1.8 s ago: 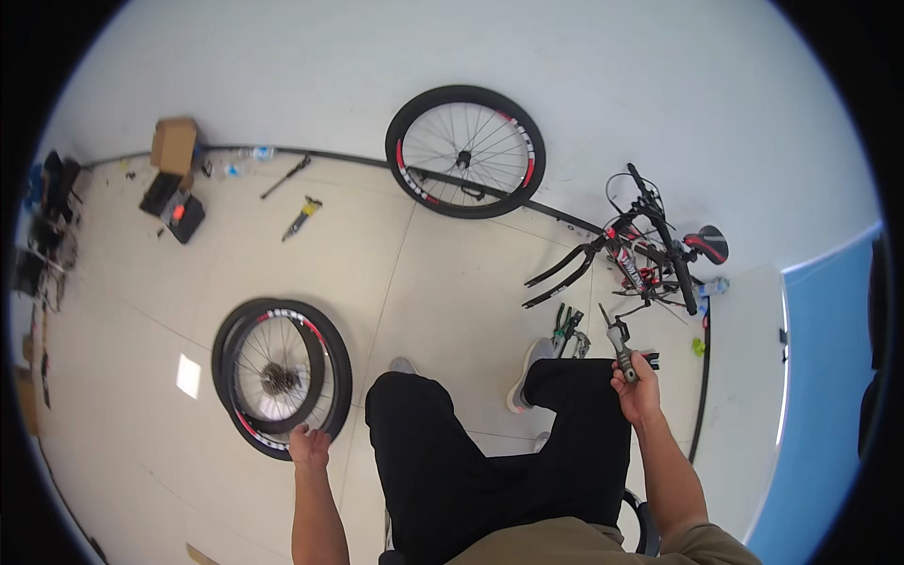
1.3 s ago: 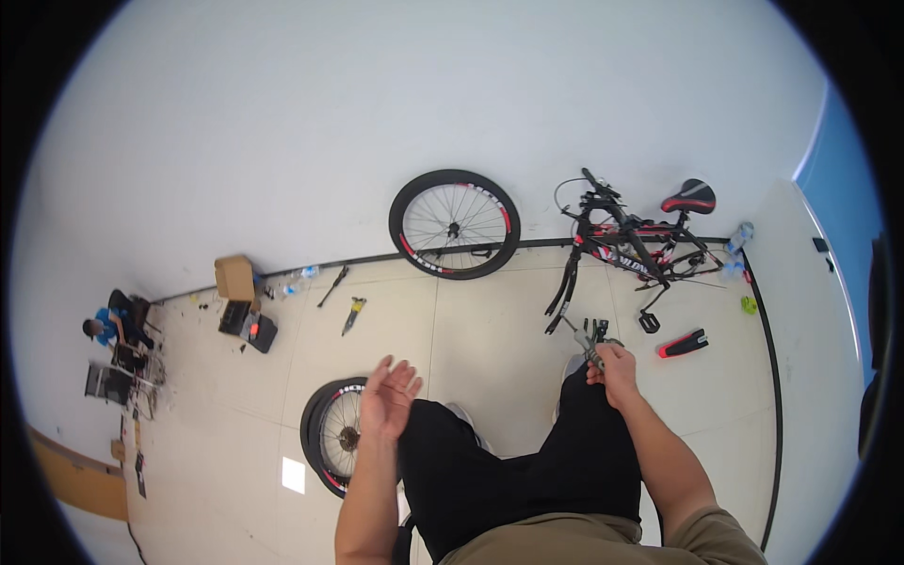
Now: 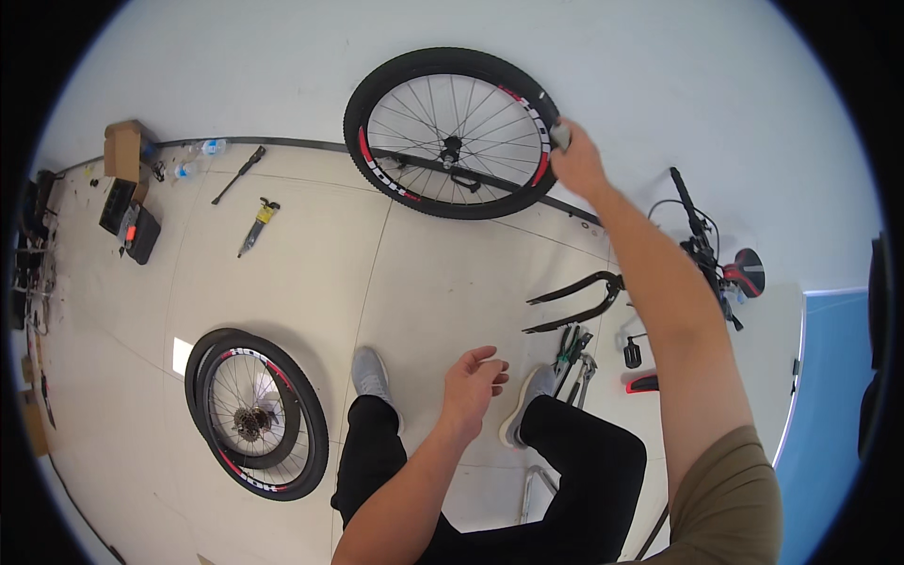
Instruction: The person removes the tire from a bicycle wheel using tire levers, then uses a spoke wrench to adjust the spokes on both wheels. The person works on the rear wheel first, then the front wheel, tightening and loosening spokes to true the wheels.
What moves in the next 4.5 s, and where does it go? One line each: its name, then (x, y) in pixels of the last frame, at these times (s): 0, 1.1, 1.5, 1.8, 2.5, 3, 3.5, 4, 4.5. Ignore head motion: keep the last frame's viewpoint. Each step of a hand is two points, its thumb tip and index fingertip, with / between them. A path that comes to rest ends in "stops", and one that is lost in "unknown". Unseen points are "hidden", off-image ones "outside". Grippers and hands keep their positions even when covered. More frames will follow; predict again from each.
front bicycle wheel with black tire: (452, 137) (473, 287) (474, 393) (451, 386) (445, 402) (454, 403) (470, 405) (459, 387) (451, 396)
gray-handled screwdriver: (561, 137) (552, 313) (547, 430) (489, 462) (463, 450) (475, 453) (492, 460) (500, 446) (519, 427)
left hand: (497, 363)/(494, 351) (468, 330)/(465, 319) (516, 374)/(484, 345) (488, 428)/(466, 408) (453, 459)/(445, 445) (455, 459)/(440, 429) (472, 448)/(471, 416) (450, 431)/(436, 389) (457, 458)/(448, 448)
right hand: (556, 147)/(560, 121) (530, 321)/(552, 296) (524, 438)/(549, 411) (475, 470)/(492, 433) (446, 473)/(452, 447) (453, 473)/(455, 459) (475, 480)/(471, 459) (484, 461)/(482, 449) (499, 431)/(498, 441)

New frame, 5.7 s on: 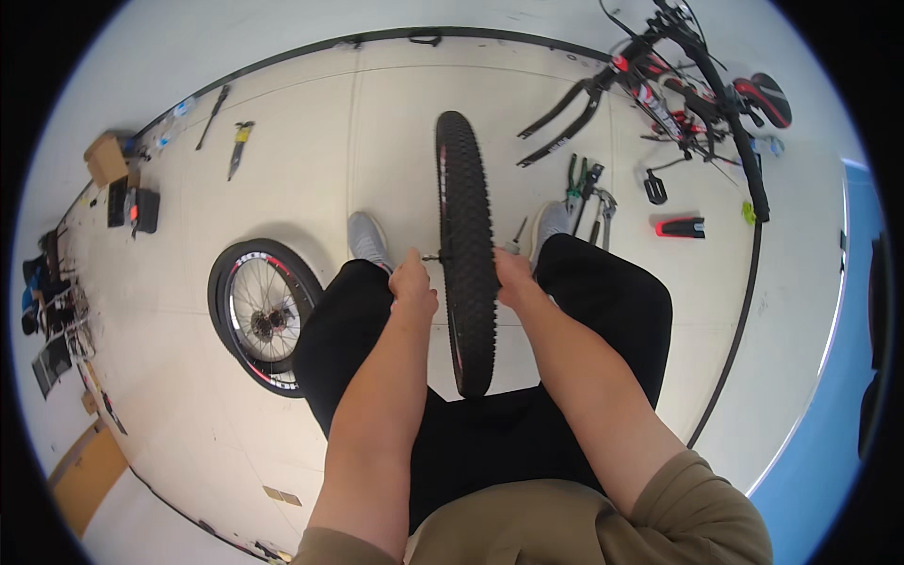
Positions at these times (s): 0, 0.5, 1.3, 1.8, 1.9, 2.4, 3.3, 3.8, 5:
front bicycle wheel with black tire: (465, 254) (428, 258) (424, 259) (427, 259) (423, 259) (426, 258) (429, 258) (442, 257) (460, 250)
gray-handled screwdriver: (513, 247) (489, 254) (494, 252) (492, 249) (489, 247) (495, 244) (502, 243) (507, 240) (512, 235)
left hand: (407, 252)/(414, 260) (416, 263)/(420, 261) (407, 254)/(418, 258) (413, 259)/(418, 263) (421, 263)/(420, 265) (404, 262)/(415, 259) (405, 259)/(416, 256) (397, 257)/(421, 257) (392, 262)/(422, 260)
right hand: (478, 247)/(479, 255) (469, 245)/(471, 258) (472, 246)/(473, 255) (465, 248)/(466, 250) (464, 246)/(466, 246) (471, 243)/(473, 241) (483, 236)/(482, 237) stops

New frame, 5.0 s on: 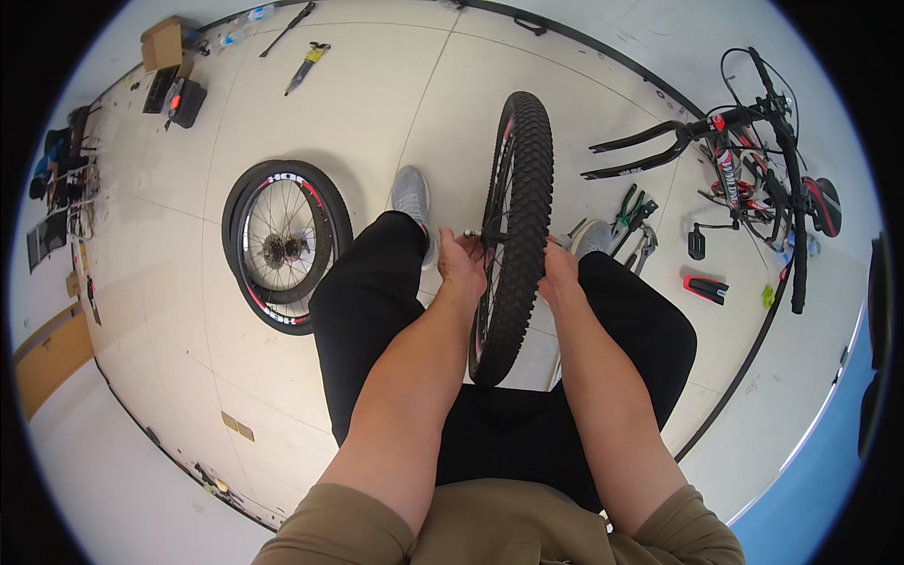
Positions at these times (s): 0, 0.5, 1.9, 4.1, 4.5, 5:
front bicycle wheel with black tire: (510, 237) (511, 237) (511, 239) (530, 228) (525, 230) (528, 199)
gray-handled screwdriver: (564, 242) (564, 241) (591, 194) (554, 155) (537, 156) (520, 164)
left hand: (440, 225)/(468, 234) (439, 226)/(464, 232) (503, 216)/(489, 203) (471, 210)/(469, 211) (496, 147)/(485, 184) (497, 185)/(468, 175)
right hand: (537, 239)/(539, 233) (536, 239)/(538, 233) (568, 197)/(565, 191) (542, 156)/(521, 154) (532, 165)/(521, 174) (531, 181)/(512, 174)

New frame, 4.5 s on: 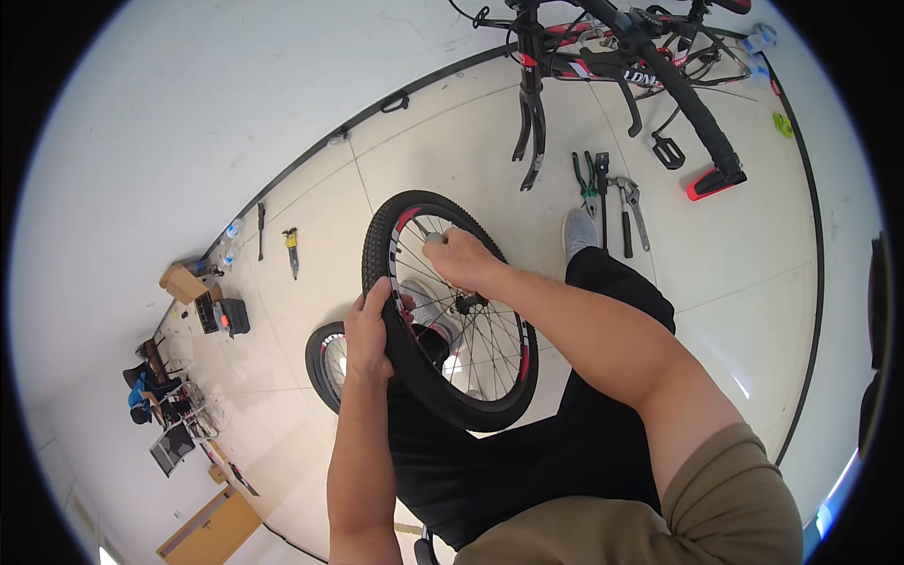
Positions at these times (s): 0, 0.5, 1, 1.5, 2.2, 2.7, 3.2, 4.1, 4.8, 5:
front bicycle wheel with black tire: (451, 309) (436, 287) (438, 293) (439, 297) (440, 298) (438, 300) (438, 302) (438, 271) (422, 281) (420, 280)
gray-handled screwdriver: (435, 240) (426, 259) (420, 293) (417, 295) (412, 302) (410, 309) (411, 309) (418, 296) (411, 296) (411, 289)
left hand: (381, 280)/(403, 299) (396, 305)/(388, 303) (396, 316)/(382, 305) (398, 318)/(389, 314) (406, 317)/(389, 313) (403, 327)/(386, 320) (406, 332)/(391, 325) (412, 317)/(397, 312) (372, 308)/(396, 309) (359, 299)/(390, 293)
right hand: (431, 254)/(440, 258) (436, 267)/(432, 266) (433, 295)/(430, 295) (430, 303)/(419, 301) (421, 306)/(414, 306) (415, 314)/(410, 315) (421, 317)/(417, 318) (414, 302)/(412, 297) (409, 308)/(406, 297) (415, 295)/(403, 290)

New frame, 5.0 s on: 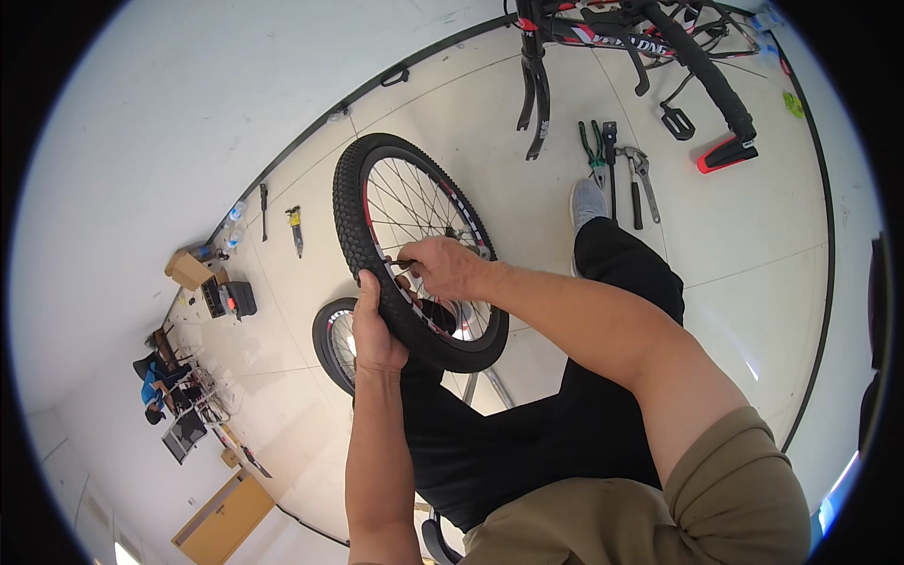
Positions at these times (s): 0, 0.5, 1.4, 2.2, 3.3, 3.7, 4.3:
gray-handled screwdriver: (414, 261) (424, 246) (423, 250) (420, 229) (406, 257) (406, 272) (409, 271)
left hand: (359, 272)/(392, 266) (366, 277)/(402, 272) (371, 276)/(406, 278) (360, 266)/(393, 259) (396, 283)/(364, 273) (392, 291)/(358, 280) (392, 290)/(360, 279)
right hand: (418, 267)/(405, 263) (412, 262)/(403, 260) (409, 265)/(404, 266) (417, 235)/(411, 236) (413, 274)/(408, 266) (424, 281)/(418, 279) (421, 276)/(417, 277)

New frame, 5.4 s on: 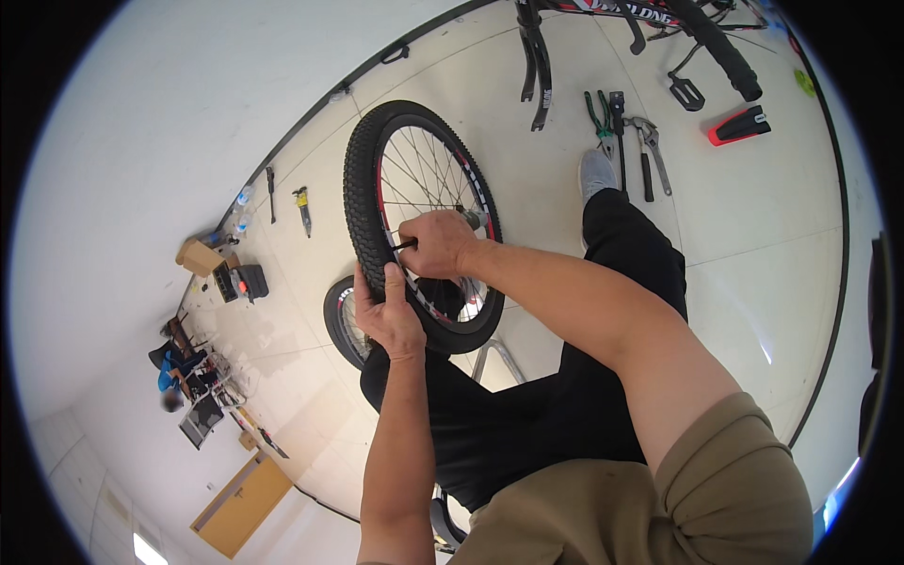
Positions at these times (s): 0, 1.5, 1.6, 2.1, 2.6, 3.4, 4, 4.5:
front bicycle wheel with black tire: (425, 226) (423, 224) (424, 224) (439, 222) (441, 205) (432, 245) stops
gray-handled screwdriver: (428, 237) (423, 234) (430, 234) (470, 153) hidden hidden hidden hidden
left hand: (389, 264)/(369, 252) (385, 254)/(363, 248) (392, 256)/(372, 248) (425, 247)/(396, 230) (452, 231)/(425, 207) (442, 255)/(417, 228) (428, 256)/(401, 245) (424, 252)/(402, 249)
right hand: (407, 251)/(412, 249) (408, 238)/(402, 247) (412, 239)/(412, 246) (458, 164)/(461, 153) (461, 221)/(420, 200) (446, 238)/(437, 215) (453, 232)/(448, 203) (449, 233)/(440, 202)

